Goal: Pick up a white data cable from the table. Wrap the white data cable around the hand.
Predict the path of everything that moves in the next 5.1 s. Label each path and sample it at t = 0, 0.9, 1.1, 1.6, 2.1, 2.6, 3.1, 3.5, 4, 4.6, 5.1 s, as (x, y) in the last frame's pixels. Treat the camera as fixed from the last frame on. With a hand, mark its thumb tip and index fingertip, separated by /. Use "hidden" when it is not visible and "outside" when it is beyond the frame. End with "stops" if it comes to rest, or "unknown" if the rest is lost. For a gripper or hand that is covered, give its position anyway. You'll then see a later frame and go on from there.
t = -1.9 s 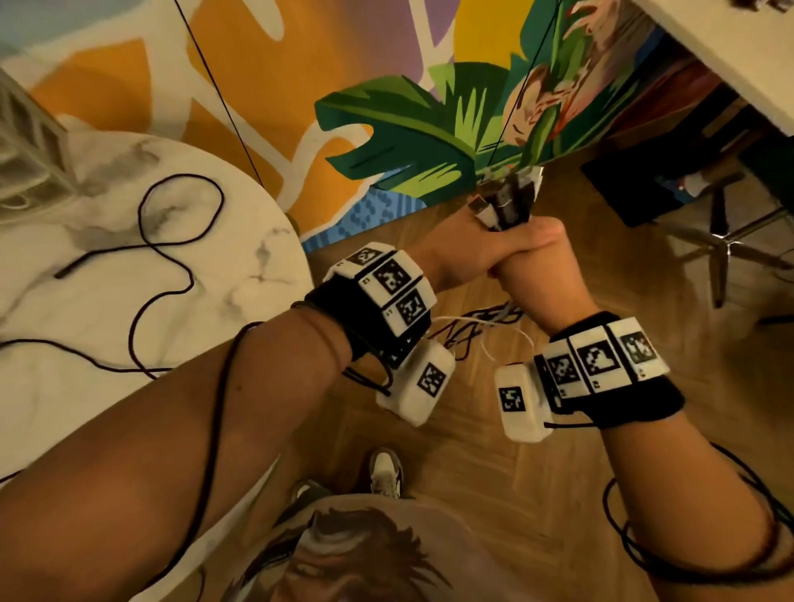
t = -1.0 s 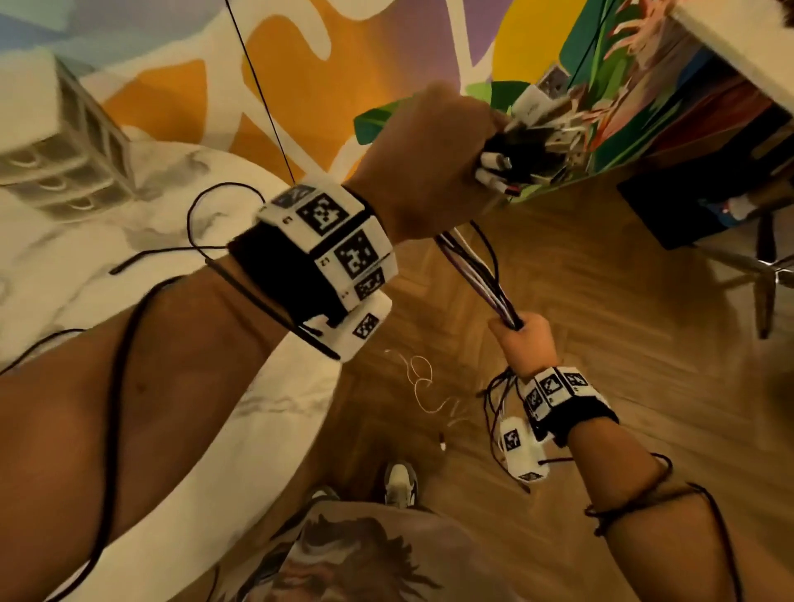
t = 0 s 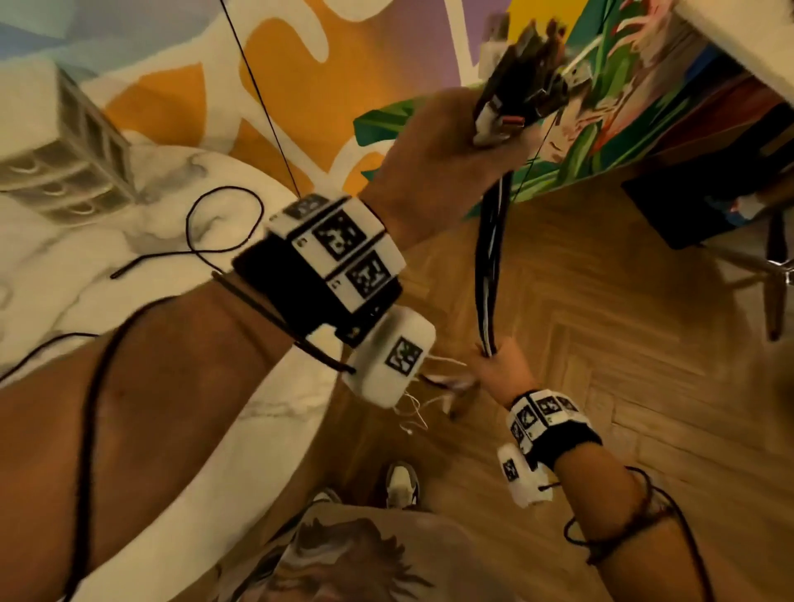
bundle of black and white data cables: (502, 161) (456, 179) (491, 226) (463, 183) (400, 131) (381, 156) (380, 178) (384, 198) (385, 180) (423, 196) (421, 231)
left hand: (530, 134)/(506, 173) (463, 187)/(469, 156) (482, 252)/(476, 246) (494, 192)/(482, 201) (420, 108)/(415, 129) (397, 146)/(387, 167) (392, 181)/(375, 206) (401, 197)/(385, 221) (398, 178)/(393, 191) (433, 193)/(435, 199) (442, 236)/(423, 233)
right hand: (462, 351)/(484, 364) (492, 321)/(503, 340) (484, 278)/(496, 291) (437, 249)/(440, 234) (485, 354)/(497, 369) (527, 402)/(525, 431) (520, 390)/(533, 385) (557, 361)/(546, 370) (545, 429)/(558, 414) (422, 291)/(408, 288) (419, 301)/(442, 255)

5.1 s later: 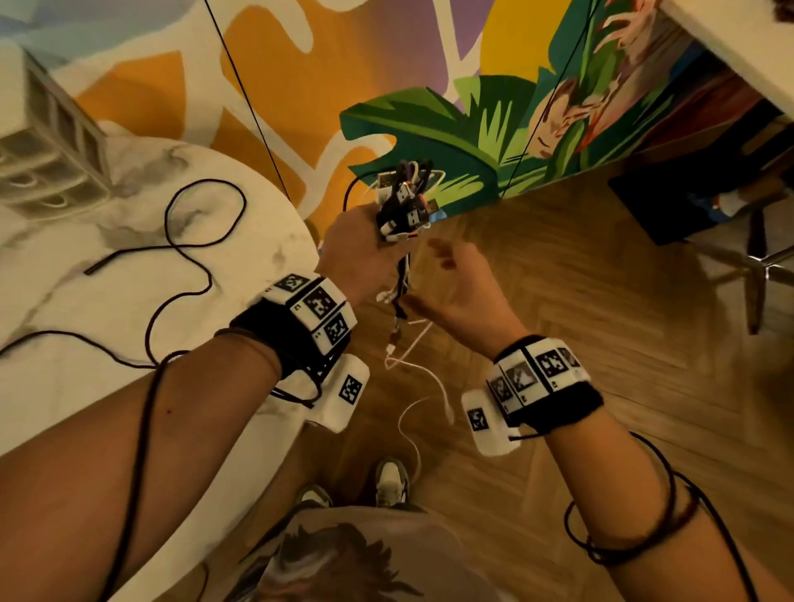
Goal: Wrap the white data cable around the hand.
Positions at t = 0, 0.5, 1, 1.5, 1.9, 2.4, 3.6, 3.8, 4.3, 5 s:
bundle of black and white data cables: (403, 223) (392, 214) (409, 204) (426, 224) (379, 222) (473, 237) (335, 318) (340, 328) (306, 350) (287, 357)
long black data cable: (198, 285) (198, 285) (198, 285) (198, 285) (198, 285) (198, 285) (198, 285) (70, 372) (17, 394) outside
left hand: (424, 228)/(405, 226) (399, 188)/(389, 213) (428, 146)/(428, 185) (449, 196)/(446, 236) (376, 143)/(371, 178) (508, 230)/(505, 252) (317, 279)/(321, 276) (199, 387)/(192, 387) (210, 395)/(198, 398) (249, 359)/(256, 354)
right hand: (402, 296)/(426, 249) (508, 274)/(502, 292) (482, 345)/(499, 326) (418, 257)/(409, 254) (514, 274)/(524, 293) (451, 305)/(460, 251) (320, 315)/(304, 323) (305, 324)/(279, 332) (267, 356)/(244, 368) (262, 365)/(245, 383)

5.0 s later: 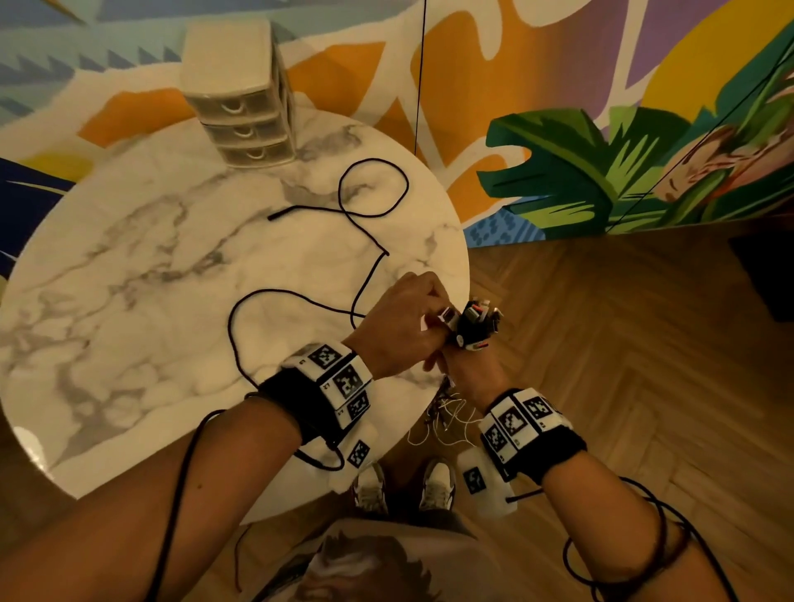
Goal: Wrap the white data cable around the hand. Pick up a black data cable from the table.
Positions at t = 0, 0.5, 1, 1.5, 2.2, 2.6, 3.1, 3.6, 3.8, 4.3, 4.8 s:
bundle of black and white data cables: (471, 330) (553, 296) (524, 306) (595, 294) (649, 282) (676, 289) (576, 303) (711, 317) (727, 339) (784, 360) (780, 358)
long black data cable: (354, 308) (380, 318) (446, 293) (452, 294) (505, 308) (526, 316) (525, 281) (521, 274) (533, 276) (587, 386) (592, 378)
left hand: (443, 323)/(449, 320) (349, 376)/(347, 376) (434, 309)/(424, 333) (373, 307)/(373, 309) (492, 312)/(473, 323) (517, 308)/(497, 307) (540, 331)/(531, 354) (463, 226)/(444, 221) (443, 207)/(433, 218) (554, 365)/(521, 397) (520, 289)/(531, 302)
right hand: (442, 332)/(433, 344) (536, 259)/(531, 294) (486, 287)/(459, 334) (565, 274)/(533, 281) (617, 260)/(581, 269) (664, 260)/(620, 275) (550, 289)/(529, 296) (700, 286)/(643, 299) (712, 307)/(660, 321) (774, 328)/(729, 342) (765, 326)/(726, 343)

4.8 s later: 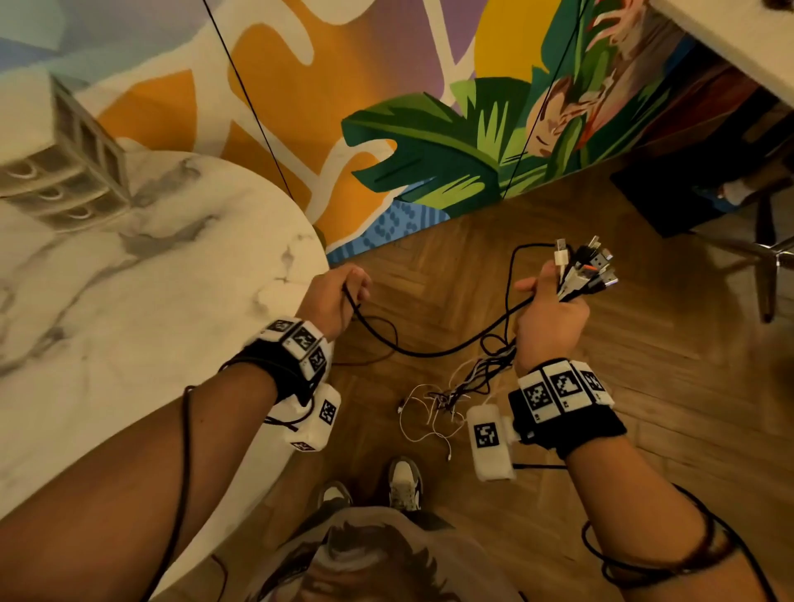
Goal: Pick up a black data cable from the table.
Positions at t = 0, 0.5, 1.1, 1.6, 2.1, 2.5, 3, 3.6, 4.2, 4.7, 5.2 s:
bundle of black and white data cables: (564, 288) (527, 270) (528, 259) (548, 233) (536, 229) (469, 199) (387, 154) (363, 222) (297, 126) (294, 170) (293, 225)
long black data cable: (416, 354) (427, 342) (424, 262) (406, 373) (452, 341) hidden hidden hidden hidden hidden hidden
left hand: (360, 283)/(371, 293) (396, 363)/(404, 346) (419, 244)/(393, 269) (377, 359)/(372, 353) (445, 358)/(444, 354) (490, 262)/(498, 241) (396, 163)/(355, 185) (365, 224)/(355, 236) (296, 118)/(295, 149) (283, 162)/(290, 187) (303, 230)/(310, 234)
right hand: (550, 262)/(521, 287) (509, 247)/(480, 275) (503, 231)/(486, 272) (520, 209)/(512, 255) (505, 187)/(503, 243) (428, 179)/(429, 217) (389, 300)/(411, 309) (368, 270)/(369, 282) (372, 317)/(392, 321) (391, 343)/(400, 345) (306, 271)/(306, 285)

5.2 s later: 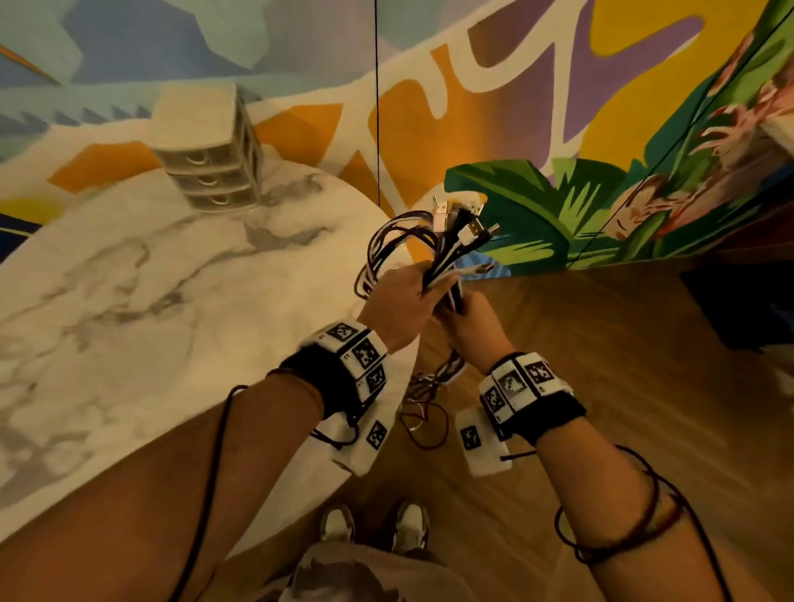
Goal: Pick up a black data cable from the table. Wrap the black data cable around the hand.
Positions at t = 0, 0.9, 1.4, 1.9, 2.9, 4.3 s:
bundle of black and white data cables: (437, 263) (399, 268) (333, 300) (333, 365) (340, 386) (318, 285)
left hand: (454, 271)/(449, 274) (434, 280)/(399, 311) (366, 294)/(369, 291) (341, 298)/(337, 273) (352, 303)/(350, 286) (347, 278)/(348, 275)
right hand: (430, 304)/(430, 317) (373, 346)/(376, 363) (355, 198)/(316, 200) (255, 255)/(272, 288) (292, 249)/(294, 254) (323, 201)/(297, 186)

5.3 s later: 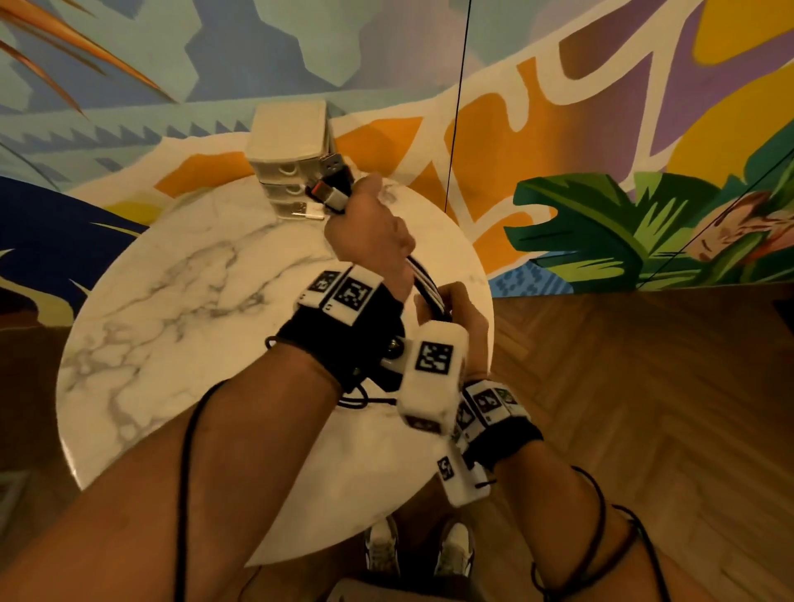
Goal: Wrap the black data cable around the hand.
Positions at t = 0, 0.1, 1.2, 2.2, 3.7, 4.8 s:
bundle of black and white data cables: (378, 236) (366, 250) (450, 312) (444, 289) (425, 268) (382, 219)
left hand: (382, 184)/(375, 209) (355, 191)/(350, 212) (451, 319)/(448, 337) (486, 293)/(495, 306) (463, 250)/(441, 275) (385, 188)/(356, 235)
right hand: (413, 293)/(425, 302) (415, 310)/(422, 325) (452, 355)/(476, 342) (442, 342)/(475, 330) (385, 345)/(424, 331) (443, 317)/(451, 334)

